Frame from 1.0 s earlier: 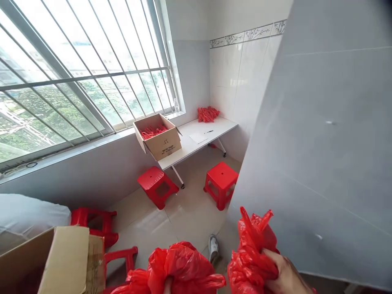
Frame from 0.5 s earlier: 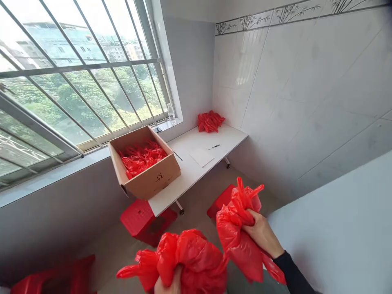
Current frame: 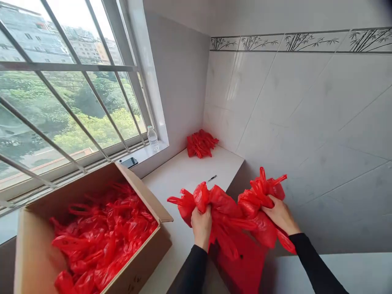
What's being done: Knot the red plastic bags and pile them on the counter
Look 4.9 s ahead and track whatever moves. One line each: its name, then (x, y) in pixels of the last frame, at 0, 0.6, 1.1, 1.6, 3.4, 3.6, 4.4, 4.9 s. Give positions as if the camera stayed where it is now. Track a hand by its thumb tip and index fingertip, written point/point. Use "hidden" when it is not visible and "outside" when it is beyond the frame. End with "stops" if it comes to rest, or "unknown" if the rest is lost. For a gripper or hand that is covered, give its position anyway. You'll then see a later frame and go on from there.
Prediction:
bunch of knotted red plastic bags: (208, 212) (187, 154) (186, 151) (184, 141) hidden hidden hidden hidden
bunch of knotted red plastic bags: (263, 208) (211, 136) (208, 133) (210, 139) hidden hidden hidden hidden
left hand: (208, 202)/(208, 207) (186, 151)/(185, 154) (184, 146)/(182, 147) (201, 162)/(199, 163) unknown
right hand: (260, 203)/(261, 202) (216, 149)/(217, 148) (213, 146)/(215, 142) (235, 199)/(234, 199) unknown

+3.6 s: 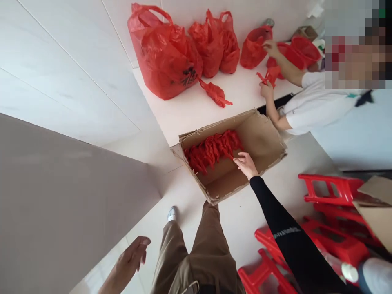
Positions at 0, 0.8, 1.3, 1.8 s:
left hand: (149, 239)/(151, 244) (205, 152)/(192, 153) (209, 155)/(196, 155) (207, 157)/(194, 156)
right hand: (234, 159)/(236, 156) (228, 145)/(236, 137) (229, 145)/(233, 139) (212, 151)/(224, 145)

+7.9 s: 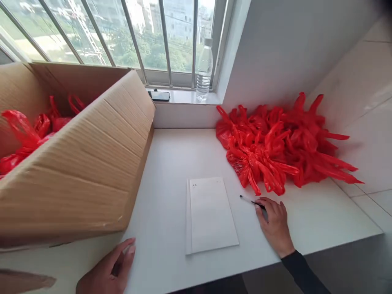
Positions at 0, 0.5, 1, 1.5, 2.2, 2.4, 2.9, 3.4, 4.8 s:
single red plastic bag: (244, 170) (244, 170) (241, 163) (212, 210) (218, 230) (213, 234) (207, 236) (207, 239) (204, 235)
black and clear pen: (254, 203) (278, 224) (273, 223) stops
left hand: (129, 251)/(130, 244) (112, 249)/(114, 243) (112, 250)/(117, 246) (117, 252)/(120, 247) (211, 233)/(216, 233) (206, 238)/(209, 240) (200, 238)/(201, 230) (198, 242)/(202, 235) (183, 231)/(184, 229)
right hand: (257, 208)/(255, 202) (258, 201)/(257, 195) (243, 170)/(246, 167) (239, 214)/(239, 213) (234, 243)/(237, 238) (229, 238)/(228, 240) (223, 238)/(224, 236) (230, 235)/(229, 238) (238, 227)/(232, 224)

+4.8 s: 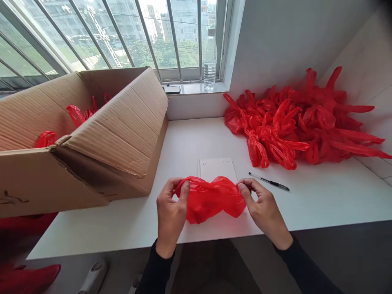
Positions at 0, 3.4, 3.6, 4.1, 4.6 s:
single red plastic bag: (211, 198) (166, 172) stops
black and clear pen: (269, 181) (241, 171) (217, 177) (233, 155) (222, 142)
right hand: (239, 186)/(236, 187) (240, 172)/(239, 172) (215, 177)/(214, 185) (227, 152)/(225, 156) (213, 142)/(215, 145)

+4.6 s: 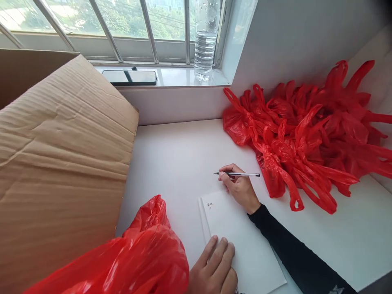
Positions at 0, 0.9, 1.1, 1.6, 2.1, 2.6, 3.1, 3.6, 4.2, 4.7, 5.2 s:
black and clear pen: (238, 174) (237, 177) (242, 177) (245, 216) (244, 215) (243, 215) (245, 214) (245, 214) (271, 205) outside outside
left hand: (227, 270)/(230, 277) (224, 262)/(228, 275) (225, 263)/(228, 276) (224, 261)/(228, 272) (224, 266)/(228, 272) (224, 266)/(230, 274) (224, 266)/(229, 273) (224, 265)/(229, 273) (230, 272)/(234, 269) outside outside
right hand: (222, 172)/(222, 173) (221, 176)/(219, 176) (225, 174)/(224, 175) (219, 213)/(216, 210) (220, 213)/(217, 212) (219, 213)/(216, 214) (222, 213)/(218, 214) (222, 214)/(218, 215) (241, 203)/(235, 203) outside outside

